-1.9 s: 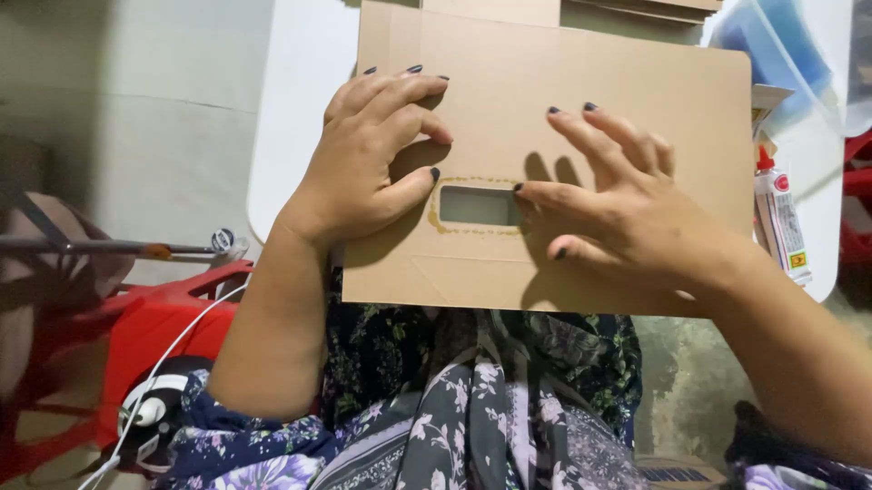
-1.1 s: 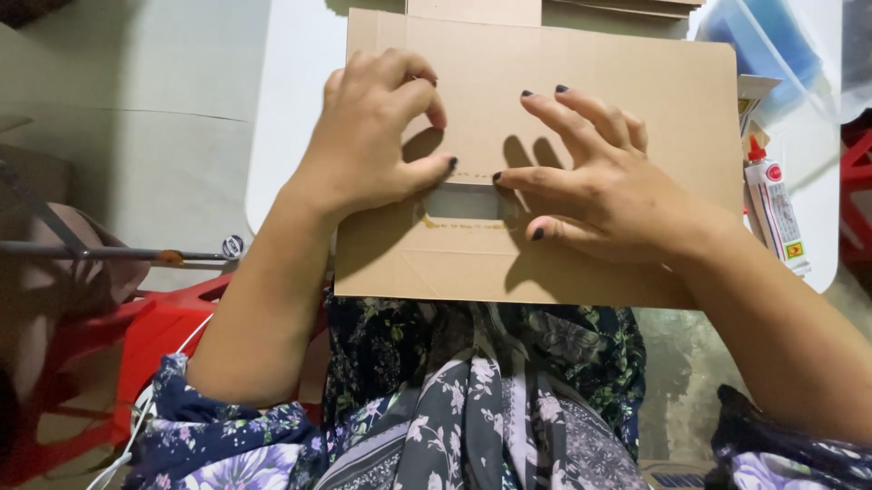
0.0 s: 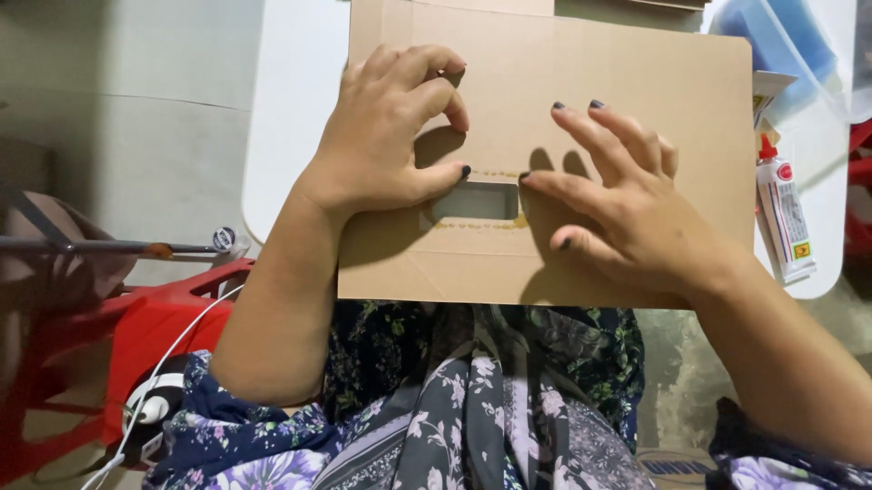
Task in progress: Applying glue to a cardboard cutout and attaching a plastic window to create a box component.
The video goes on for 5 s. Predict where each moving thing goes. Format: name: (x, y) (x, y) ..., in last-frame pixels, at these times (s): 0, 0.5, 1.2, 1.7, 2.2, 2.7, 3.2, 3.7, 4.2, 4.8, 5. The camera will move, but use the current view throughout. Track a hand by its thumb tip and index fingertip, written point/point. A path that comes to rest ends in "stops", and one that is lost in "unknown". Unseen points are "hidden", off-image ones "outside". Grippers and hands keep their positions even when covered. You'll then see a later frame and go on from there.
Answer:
left hand: (458, 168)/(453, 132) (455, 158)/(452, 131) (461, 156)/(465, 128) (488, 152)/(497, 104) (488, 167)/(505, 92) (492, 158)/(483, 97) (447, 216)/(419, 149) (449, 218)/(424, 146) (437, 218)/(426, 146) (419, 209)/(421, 145) (396, 209)/(421, 151)
right hand: (554, 243)/(530, 182) (572, 222)/(570, 204) (527, 158)/(525, 119) (521, 200)/(521, 135) (524, 188)/(525, 139) (522, 166)/(525, 136) (527, 180)/(524, 140) (520, 222)/(504, 152) (496, 230)/(492, 153) (510, 226)/(496, 150) (527, 217)/(500, 154)

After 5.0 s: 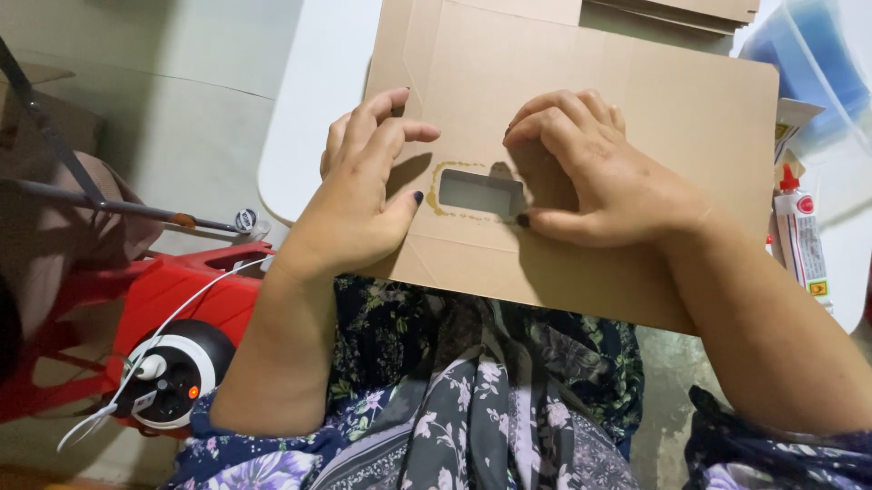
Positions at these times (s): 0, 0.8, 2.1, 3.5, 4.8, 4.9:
left hand: (402, 195)/(434, 142) (426, 149)/(438, 133) (422, 145)/(439, 127) (440, 148)/(439, 126) (413, 164)/(437, 129) (430, 176)/(439, 133)
right hand: (531, 218)/(511, 153) (530, 180)/(515, 146) (562, 150)/(518, 189) (543, 152)/(528, 126) (527, 186)/(523, 139) (522, 211)/(520, 140)

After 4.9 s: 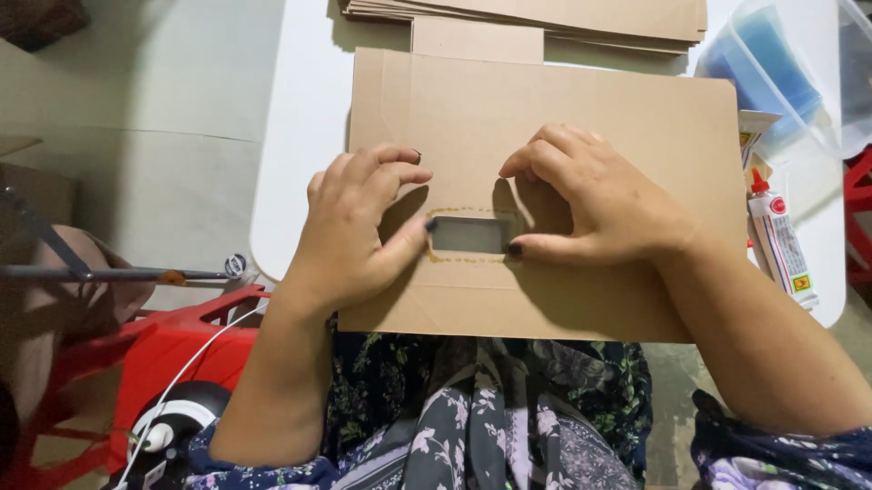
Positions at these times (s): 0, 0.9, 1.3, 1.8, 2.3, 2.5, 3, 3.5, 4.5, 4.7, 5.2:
left hand: (422, 224)/(425, 181) (491, 337)/(473, 267) (423, 356)/(418, 268) (470, 357)/(429, 231) (435, 257)/(428, 211) (428, 256)/(428, 210) (427, 254)/(427, 212) (427, 257)/(424, 211) (416, 262)/(426, 212) stops
right hand: (515, 248)/(504, 178) (499, 268)/(491, 200) (517, 263)/(492, 194) (513, 261)/(491, 190) (523, 218)/(501, 173) (526, 198)/(506, 167) (527, 189)/(524, 179) (538, 325)/(497, 263) (549, 330)/(505, 276) (519, 328)/(473, 267) (513, 324)/(471, 270)

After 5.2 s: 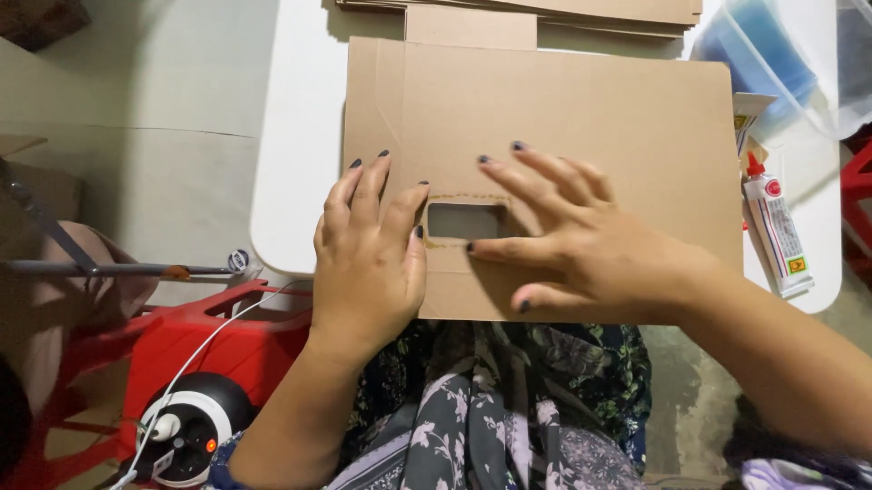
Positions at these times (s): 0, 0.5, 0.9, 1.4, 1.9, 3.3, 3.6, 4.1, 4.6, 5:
right hand: (510, 303)/(469, 251) (544, 247)/(510, 195) (536, 275)/(515, 209) (536, 297)/(518, 233) (536, 257)/(511, 204) (475, 254)/(432, 195) (484, 257)/(453, 202) (516, 251)/(475, 198) (548, 274)/(515, 221) (548, 258)/(520, 203)

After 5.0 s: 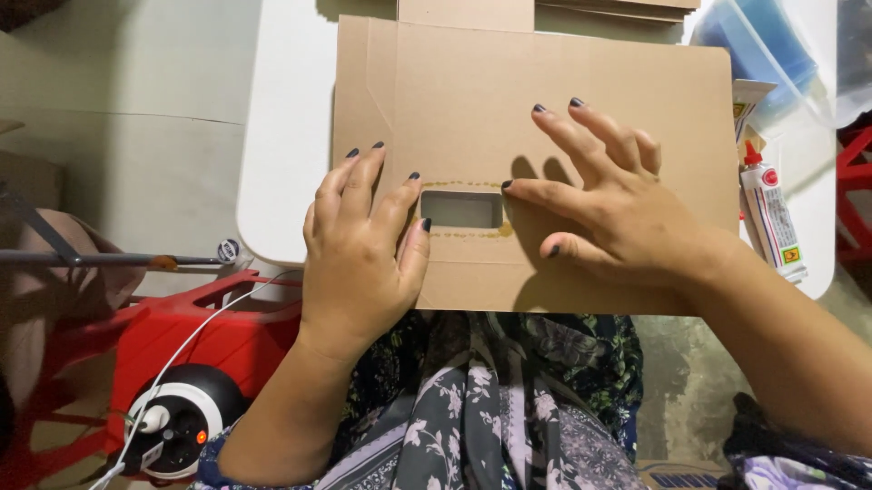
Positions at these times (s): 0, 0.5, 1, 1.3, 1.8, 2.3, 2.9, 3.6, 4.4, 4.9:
left hand: (420, 229)/(416, 186) (415, 229)/(419, 184) (405, 229)/(417, 184) (403, 234)/(415, 187) (403, 234)/(415, 186) (404, 236)/(416, 187) (400, 231)/(408, 177) (403, 236)/(408, 175) (401, 236)/(410, 177) (410, 228)/(410, 177)
right hand: (544, 248)/(515, 192) (542, 303)/(507, 236) (461, 299)/(428, 238) (528, 297)/(489, 241) (452, 301)/(419, 235) (543, 239)/(542, 239) (538, 259)/(509, 247) (450, 219)/(445, 226) (501, 226)/(466, 230) (543, 242)/(503, 237)

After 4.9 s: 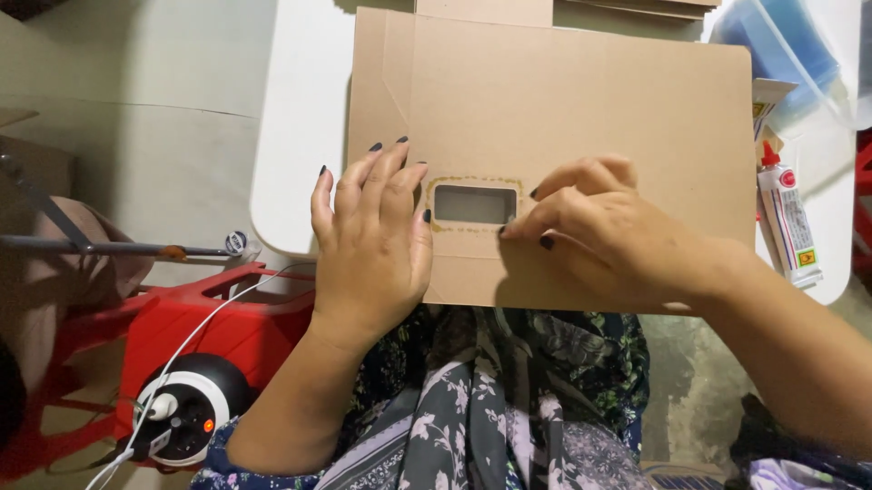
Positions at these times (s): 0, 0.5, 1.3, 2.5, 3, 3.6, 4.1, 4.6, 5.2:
brown cardboard box blank with window cutout: (550, 165) (550, 165) (550, 165) (550, 165) (550, 165) (576, 157) (607, 77) outside outside
small clear plastic window film: (476, 204) (476, 204) (476, 204) (476, 204) (476, 204) (478, 210) (515, 143) outside hidden
left hand: (420, 222)/(422, 171) (420, 223)/(424, 178) (421, 225)/(425, 179) (386, 213)/(367, 141) (386, 212)/(343, 137) (364, 209)/(343, 149) (333, 166)/(351, 131) (382, 225)/(384, 168) (385, 220)/(395, 181)
right hand: (553, 240)/(514, 234) (556, 221)/(535, 214) (546, 185)/(547, 175) (744, 235)/(774, 185) (726, 255)/(772, 199) (777, 253)/(803, 218) (851, 199)/outside outside outside

